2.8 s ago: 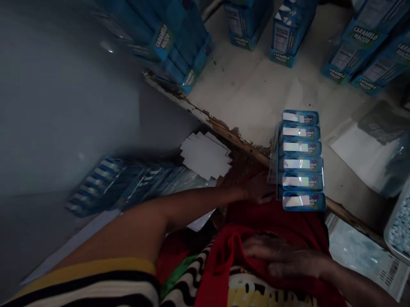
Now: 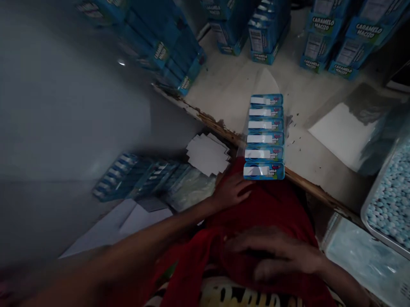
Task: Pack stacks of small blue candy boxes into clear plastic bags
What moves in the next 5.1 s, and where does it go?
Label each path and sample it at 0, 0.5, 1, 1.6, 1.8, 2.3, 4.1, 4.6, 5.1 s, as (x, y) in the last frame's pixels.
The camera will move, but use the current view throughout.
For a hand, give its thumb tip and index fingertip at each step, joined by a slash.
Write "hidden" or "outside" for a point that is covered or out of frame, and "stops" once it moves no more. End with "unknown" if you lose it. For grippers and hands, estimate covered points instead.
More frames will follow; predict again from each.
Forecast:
bagged pack of blue candy boxes: (265, 136) (265, 136) (268, 135) (269, 118) (269, 118) (269, 118) (222, 95) outside outside
left hand: (248, 190)/(253, 182) (250, 193)/(224, 135) (263, 182)/(243, 133) (264, 169)/(237, 131) (258, 176)/(230, 137) (228, 87)/(240, 84) (169, 97)/(197, 69) unknown
right hand: (250, 289)/(222, 257) (277, 221)/(297, 147) (263, 183)/(296, 134) (271, 173)/(295, 141) (275, 187)/(296, 153) (329, 118)/(319, 106) (230, 90)/(245, 74) unknown

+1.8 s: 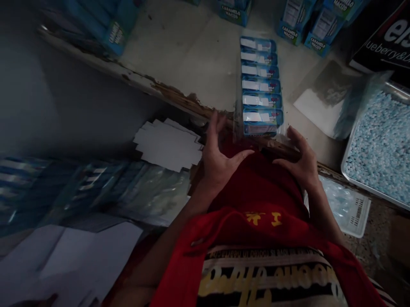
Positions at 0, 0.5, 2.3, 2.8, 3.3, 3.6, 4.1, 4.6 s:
bagged pack of blue candy boxes: (260, 87) (260, 87) (207, 48) hidden hidden hidden hidden hidden
pack of blue candy boxes: (235, 10) (235, 10) (235, 10) (235, 10) (235, 10) (235, 10) outside (233, 81)
left hand: (253, 153)/(215, 111) (207, 43)/(215, 46) (146, 23)/outside unknown
right hand: (271, 161)/(287, 127) (321, 85)/(305, 78) (230, 36)/(233, 24) unknown

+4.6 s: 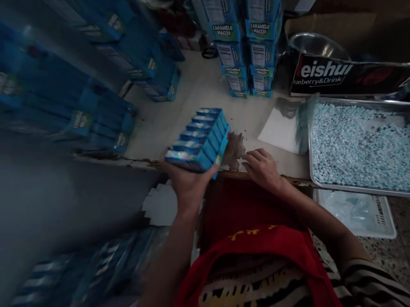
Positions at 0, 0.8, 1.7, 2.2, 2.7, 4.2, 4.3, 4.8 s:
pack of blue candy boxes: (199, 141) (217, 161) (229, 175) (233, 180) stops
clear plastic bag: hidden (281, 122) (276, 124) (228, 90) (196, 75) (212, 124) (217, 123) (215, 121)
left hand: (216, 164)/(168, 147) (215, 173)/(224, 172) unknown
right hand: (244, 162)/(242, 160) (288, 149)/(285, 151) (284, 126)/(286, 127) (219, 91)/(231, 103) (187, 79)/(206, 95) (244, 144)/(245, 148) (241, 142)/(245, 148) (237, 146)/(236, 152)

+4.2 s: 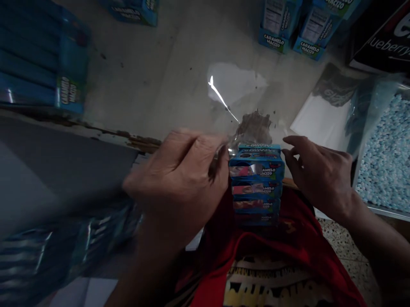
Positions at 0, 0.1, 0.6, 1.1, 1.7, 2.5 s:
pack of blue candy boxes: (256, 185) (256, 185) (256, 185) (256, 185) (256, 185) (267, 194)
clear plastic bag: (247, 107) (256, 108) (259, 107) (258, 97) (265, 88) (273, 104)
left hand: (225, 149)/(231, 141) (224, 150)/(230, 149) (221, 155)/(228, 158) (226, 162)/(234, 160) (236, 180)/(243, 180) (242, 162)/(240, 160)
right hand: (291, 150)/(287, 152) (292, 150)/(290, 156) (295, 163)/(288, 169) (299, 166)/(293, 175) (300, 179)/(300, 183) (298, 173)/(295, 183)

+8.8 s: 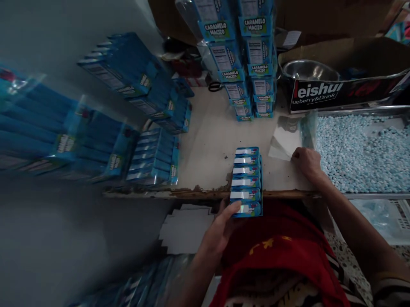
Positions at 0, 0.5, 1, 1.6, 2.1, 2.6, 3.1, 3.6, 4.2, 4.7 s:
pack of blue candy boxes: (247, 181) (246, 189) (246, 198) (246, 198) (246, 198) (246, 198) (246, 198) (246, 198) (246, 200) (257, 199)
clear plastic bag: (286, 141) (281, 144) (233, 113) (231, 133) (233, 147) (234, 145) (218, 141) (216, 147) (219, 143) (241, 161)
right hand: (296, 157)/(295, 158) (287, 135)/(294, 141) (231, 147)/(233, 149) (241, 153)/(245, 156) (258, 164)/(258, 166) (256, 163)/(259, 166) (251, 162)/(251, 165) (250, 173)/(246, 172) (253, 174)/(251, 176) (269, 188)/(269, 190)

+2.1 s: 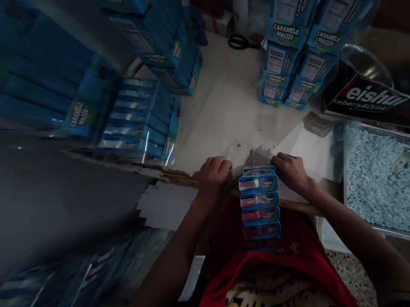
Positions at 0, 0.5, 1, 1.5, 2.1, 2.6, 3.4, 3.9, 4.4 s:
pack of blue candy boxes: (260, 205) (260, 205) (260, 205) (260, 205) (259, 207) (273, 209) (267, 207) (272, 186) (273, 184)
clear plastic bag: (253, 136) (257, 137) (248, 131) (246, 141) (243, 131) (268, 163) (274, 203) (273, 189) (275, 187)
left hand: (226, 166)/(230, 169) (239, 167)/(238, 171) (237, 174)/(238, 174) (235, 194)/(235, 192) (237, 184)/(237, 188) (255, 205)/(251, 211) (252, 250)/(256, 245) (265, 226)/(253, 201) (265, 222)/(261, 201)
right hand: (275, 164)/(274, 166) (276, 164)/(276, 168) (283, 170)/(278, 171) (283, 187)/(280, 185) (278, 183)/(276, 184) (293, 203)/(294, 208) (301, 261)/(306, 266) (283, 231)/(295, 204) (288, 220)/(285, 203)

